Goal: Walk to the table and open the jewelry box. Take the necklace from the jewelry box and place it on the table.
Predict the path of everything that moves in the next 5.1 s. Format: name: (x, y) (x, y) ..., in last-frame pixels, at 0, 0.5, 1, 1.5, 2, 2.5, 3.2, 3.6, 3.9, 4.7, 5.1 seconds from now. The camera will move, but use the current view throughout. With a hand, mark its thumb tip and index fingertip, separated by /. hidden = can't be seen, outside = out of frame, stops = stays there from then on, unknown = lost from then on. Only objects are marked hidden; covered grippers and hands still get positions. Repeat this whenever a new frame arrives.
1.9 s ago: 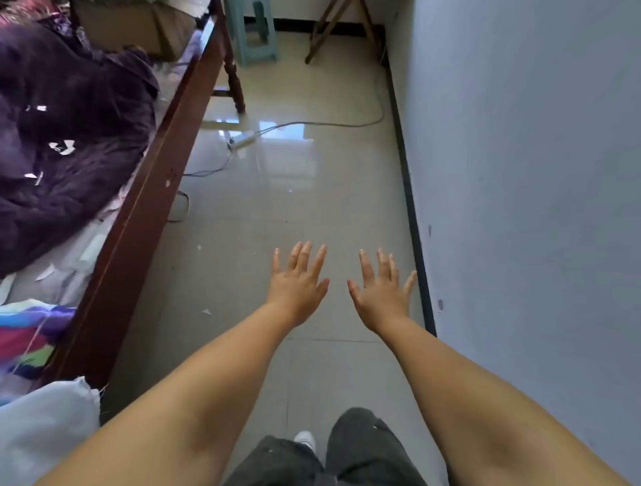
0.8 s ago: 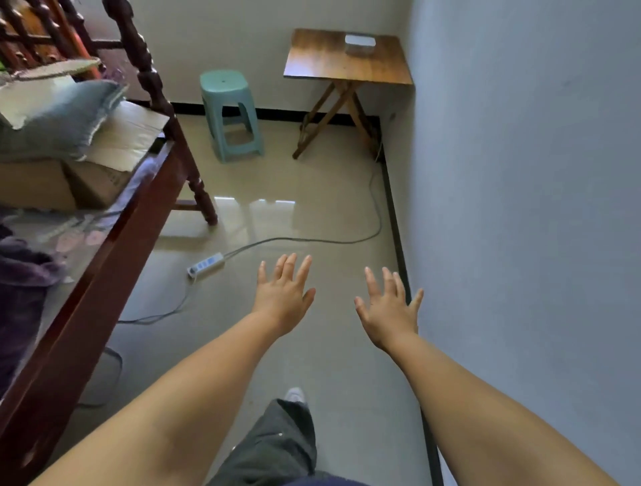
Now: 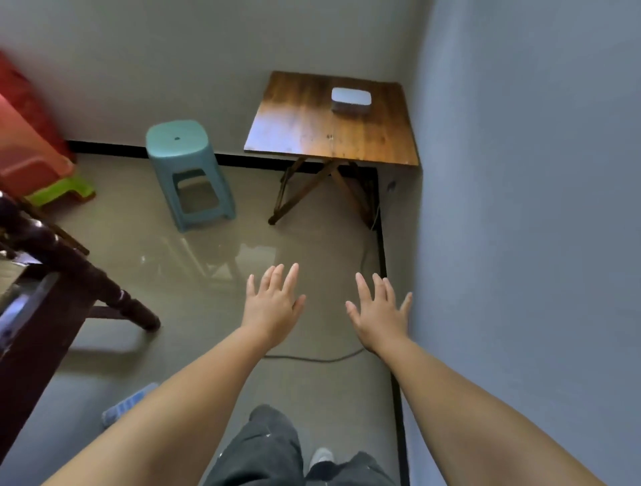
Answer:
silver necklace with round disc pendant: hidden hidden hidden hidden hidden (340, 98) hidden hidden hidden (340, 98) (340, 56)
left hand: (302, 291)/(293, 260) (322, 174)/(317, 158) (343, 117)/(335, 109) (332, 90)/(328, 98) (331, 96)/(335, 97) (332, 105)/(329, 104) (333, 103)/(330, 102) (333, 102)/(330, 102) (333, 102)/(330, 102) (332, 104)/(331, 106) (340, 83)/(338, 78)
right hand: (351, 298)/(360, 271) (356, 183)/(365, 170) (368, 123)/(373, 113) (349, 110)/(351, 97) (356, 91)/(354, 85) (368, 83)/(371, 80) (341, 101)/(337, 101) (343, 102)/(340, 105) (343, 104)/(339, 106) (342, 100)/(344, 100) (341, 59)/(340, 61)

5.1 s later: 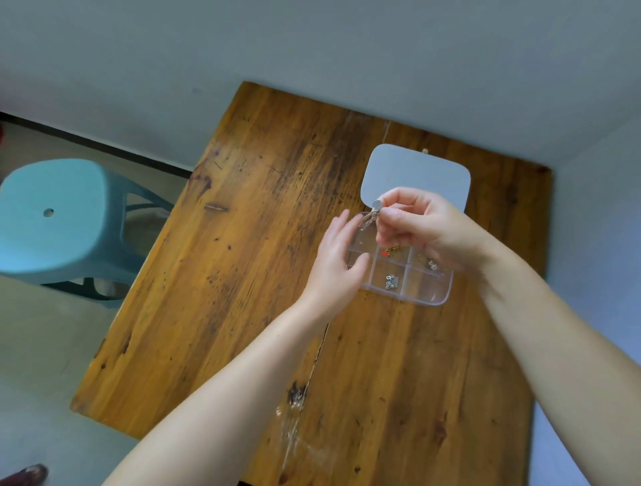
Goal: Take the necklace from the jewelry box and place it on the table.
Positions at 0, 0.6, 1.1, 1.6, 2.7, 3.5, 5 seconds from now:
silver necklace with round disc pendant: (371, 215) (239, 287) (199, 315) (211, 319) (219, 316) stops
gold necklace with red pendant: (388, 251) (388, 251) (388, 251) (388, 251) hidden (320, 280) (253, 351)
left hand: (365, 249)/(366, 218) (229, 238)/(216, 261) (241, 240)/(215, 253) (255, 259)/(251, 261) (343, 274)/(349, 264) (303, 240)/(281, 268) (349, 275)/(346, 272)
right hand: (376, 211)/(372, 214) (269, 317)/(265, 311) (212, 370)/(208, 366) (201, 369)/(207, 369) (378, 253)/(383, 252) (363, 305)/(357, 304) (440, 268)/(431, 267)

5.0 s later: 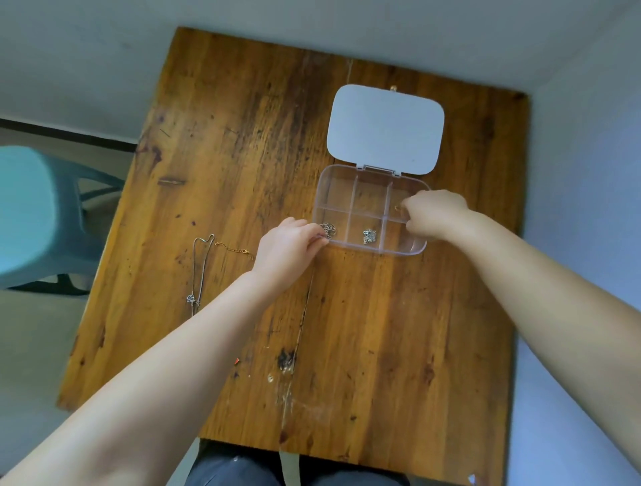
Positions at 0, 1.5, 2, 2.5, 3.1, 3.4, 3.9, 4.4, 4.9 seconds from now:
rose-gold necklace with small pale pendant: (400, 207) (275, 301) (249, 331) (259, 326) stops
silver necklace with round crystal pendant: (329, 229) (329, 229) (329, 229) (329, 229) (320, 231) (356, 238) (323, 327) (318, 316) (318, 316)
left hand: (324, 235)/(321, 233) (289, 250)/(266, 267) (296, 281)/(282, 274) (304, 243)/(313, 216) (305, 227)/(313, 218) (354, 239)/(353, 252) (335, 271)/(313, 275) (333, 255)/(336, 241) (329, 239)/(325, 240)
right hand: (417, 216)/(409, 216) (310, 319)/(303, 320) (252, 373)/(252, 367) (336, 224)/(326, 215) (323, 227)/(322, 229) (363, 222)/(358, 225) (328, 368)/(325, 369) (366, 300)/(359, 295) (366, 234)/(363, 226)

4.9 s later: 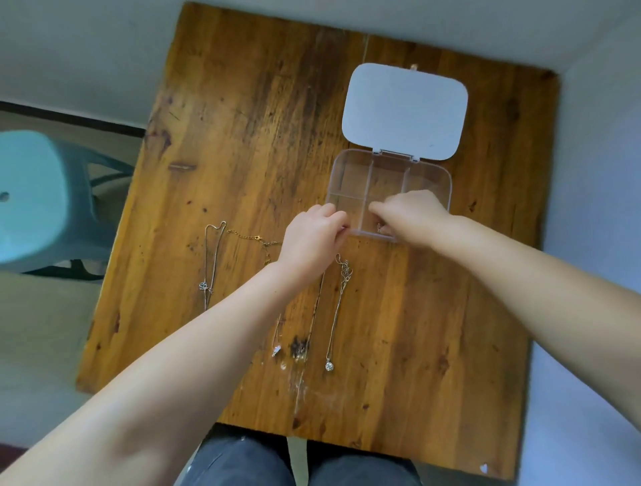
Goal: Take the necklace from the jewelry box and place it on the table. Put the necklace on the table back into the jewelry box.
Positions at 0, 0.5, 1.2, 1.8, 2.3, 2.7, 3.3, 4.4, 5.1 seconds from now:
silver necklace with round disc pendant: (208, 273) (208, 273) (208, 273) (208, 273) (196, 291) (180, 264) (364, 160) (344, 179) (344, 179)
gold necklace with red pendant: (262, 248) (262, 248) (262, 248) (262, 248) (262, 248) (262, 248) (262, 248) (255, 300) (383, 166)
fine silver necklace with small pendant: (382, 224) (383, 219) (397, 342) (382, 317) stops
left hand: (343, 226)/(339, 227) (394, 230)/(399, 201) (415, 275)/(397, 278) (233, 305)/(225, 308) (194, 333)/(196, 333) (167, 261)/(167, 263) (335, 156)/(352, 158) (236, 324)/(228, 321) (358, 171)/(355, 166)
right hand: (381, 222)/(378, 213) (397, 207)/(385, 204) (381, 381)/(383, 379) (306, 308)/(300, 309) (207, 286)/(200, 276) (202, 278)/(201, 285) (379, 145)/(360, 147) (248, 332)/(244, 319) (434, 148)/(425, 149)

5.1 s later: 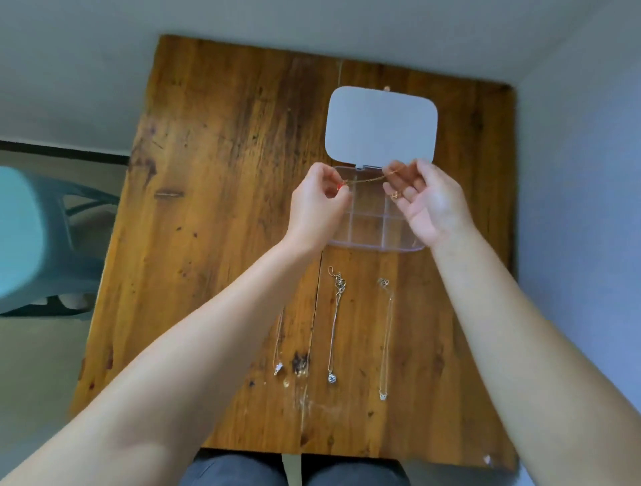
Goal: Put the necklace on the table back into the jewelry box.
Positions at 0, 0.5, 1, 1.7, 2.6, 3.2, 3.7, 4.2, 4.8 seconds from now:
gold necklace with red pendant: (367, 180) (364, 203) stops
rose-gold necklace with small pale pendant: (278, 339) (278, 339) (278, 339) (278, 339) (278, 339) (278, 339) (278, 339) (278, 339) (281, 312)
silver necklace with round crystal pendant: (335, 321) (335, 321) (338, 315) (348, 196) (328, 226) stops
fine silver necklace with small pendant: (387, 336) (387, 336) (387, 336) (387, 336) (387, 329) (415, 315) (407, 217) (368, 238) (364, 245)
left hand: (344, 187)/(341, 183) (345, 231)/(341, 229) (326, 361)/(328, 352) (325, 204)/(326, 210) (379, 406)/(390, 383) (383, 366)/(377, 349) (365, 232)/(383, 248) (330, 207)/(340, 205) (274, 261)/(272, 255)
right hand: (413, 162)/(405, 163) (377, 213)/(365, 209) (344, 296)/(346, 294) (360, 181)/(355, 177) (382, 286)/(387, 276) (426, 267)/(431, 277) (481, 162)/(478, 157) (386, 223)/(374, 217) (273, 369)/(276, 350)

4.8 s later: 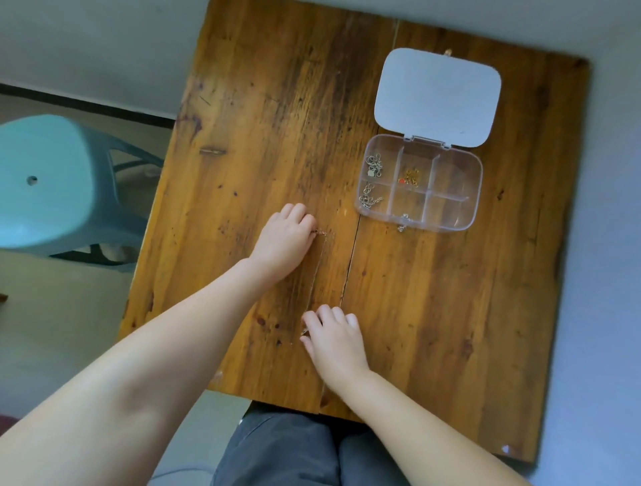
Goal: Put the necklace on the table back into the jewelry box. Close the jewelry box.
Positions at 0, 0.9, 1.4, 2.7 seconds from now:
clear jewelry box with white lid: (429, 141) (429, 141) (429, 141) (418, 185)
rose-gold necklace with small pale pendant: (317, 276) (456, 314) (489, 332) (492, 330)
left hand: (310, 228)/(308, 222) (442, 294)/(415, 304) (508, 284)/(503, 269) (358, 173)/(381, 148)
right hand: (300, 332)/(304, 315) (465, 322)/(465, 313) (476, 369)/(475, 372) (466, 197)/(475, 162)

